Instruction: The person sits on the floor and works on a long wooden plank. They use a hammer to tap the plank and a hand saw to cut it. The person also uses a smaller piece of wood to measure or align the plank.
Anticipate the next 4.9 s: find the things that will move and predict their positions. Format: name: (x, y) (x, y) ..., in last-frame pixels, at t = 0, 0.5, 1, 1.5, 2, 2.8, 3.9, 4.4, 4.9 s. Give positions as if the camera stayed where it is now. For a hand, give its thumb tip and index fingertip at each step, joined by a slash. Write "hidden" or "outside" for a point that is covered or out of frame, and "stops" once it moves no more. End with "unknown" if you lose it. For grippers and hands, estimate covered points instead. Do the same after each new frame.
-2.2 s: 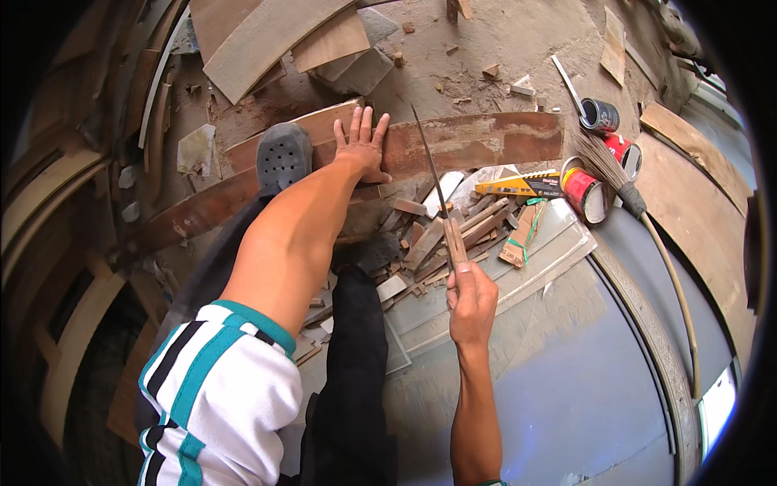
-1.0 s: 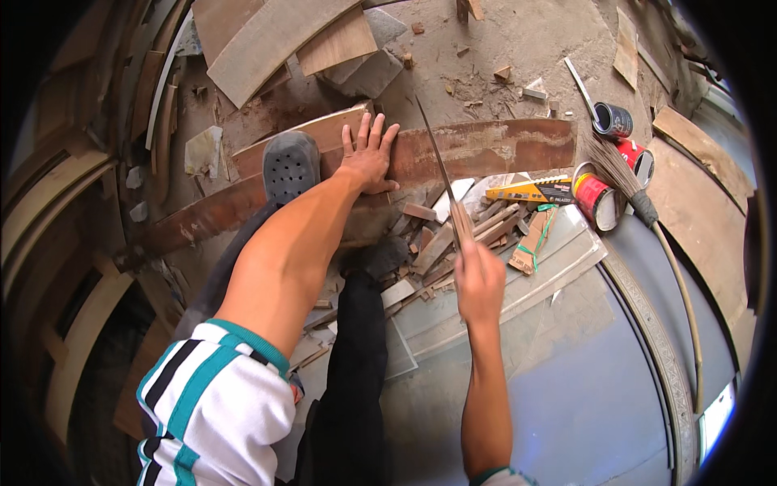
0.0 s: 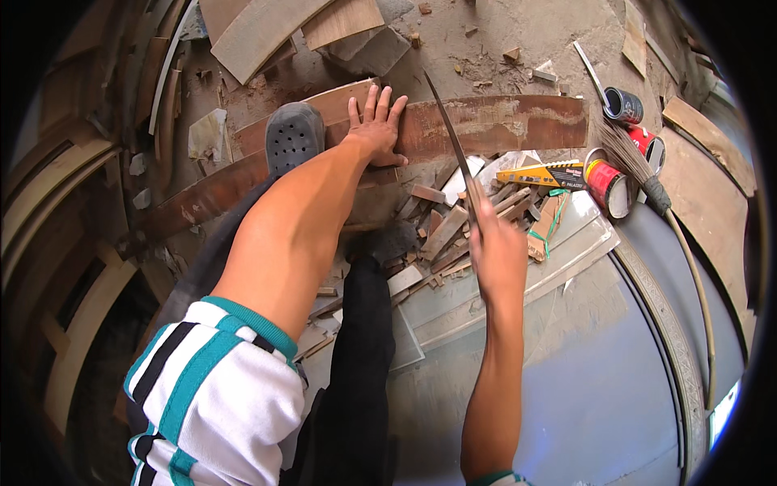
hand saw with wooden handle: (465, 170) (459, 167) (456, 170) (469, 184) (444, 110) (461, 189) (464, 195) (462, 194) (459, 180)
right hand: (485, 202)/(474, 244) (477, 209)/(466, 244) (461, 216)/(455, 242) (489, 251)/(480, 270) (462, 148)/(455, 171) (475, 255)/(462, 281) (488, 271)/(474, 302) (483, 268)/(469, 295) (477, 248)/(463, 272)

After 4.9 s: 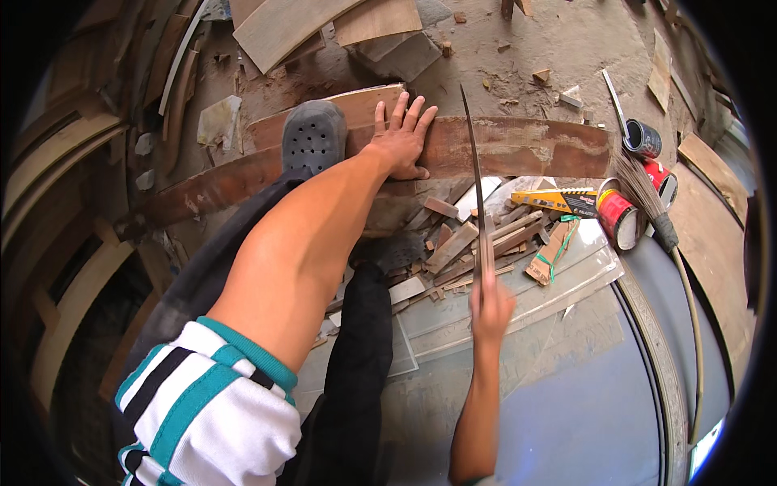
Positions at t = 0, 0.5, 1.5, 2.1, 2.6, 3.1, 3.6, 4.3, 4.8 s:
hand saw with wooden handle: (480, 200) (476, 166) (473, 137) (480, 192) (479, 208) (479, 226) (478, 223) (479, 152) (478, 135)
right hand: (491, 272)/(473, 294) (485, 219)/(474, 240) (486, 177)/(474, 205) (491, 252)/(475, 278) (488, 282)/(473, 304) (490, 314)/(471, 329) (487, 301)/(471, 318) (495, 186)/(481, 223) (492, 157)/(480, 187)

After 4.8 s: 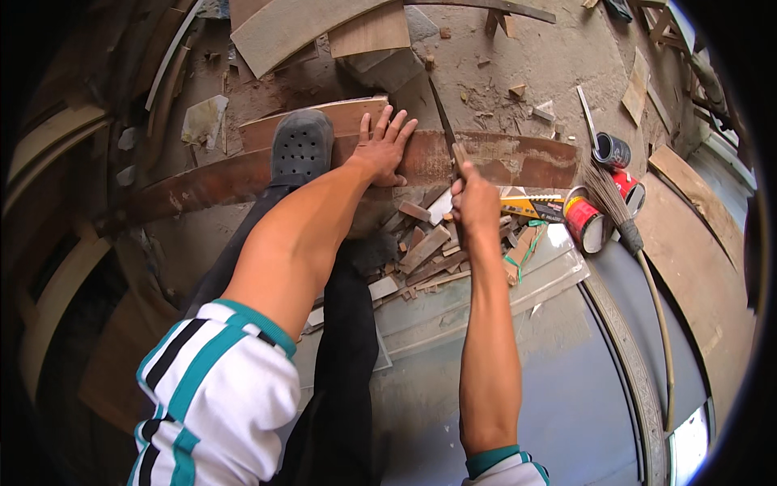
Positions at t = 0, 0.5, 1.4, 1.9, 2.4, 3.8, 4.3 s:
hand saw with wooden handle: (454, 148) (451, 157) (446, 155) (456, 179) (454, 160) (458, 194) (457, 215)
right hand: (465, 169)/(454, 195) (453, 190)/(455, 202) (460, 166)/(455, 198) (474, 185)/(464, 223) (475, 164)/(465, 196) (463, 243)/(467, 250) (476, 272)/(461, 294)

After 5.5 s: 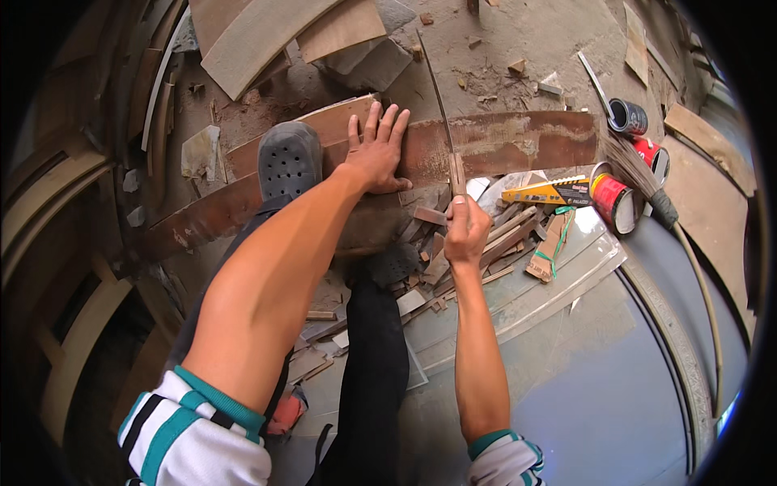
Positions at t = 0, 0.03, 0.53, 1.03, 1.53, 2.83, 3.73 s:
hand saw with wooden handle: (450, 145) (452, 145) (448, 157) (448, 192) (460, 219) (445, 174) (458, 185)
right hand: (459, 196)/(451, 207) (462, 202)/(453, 212) (459, 224)/(454, 233) (462, 261)/(452, 266) (472, 277)/(465, 296) (453, 222)/(452, 243) (470, 230)/(468, 260)

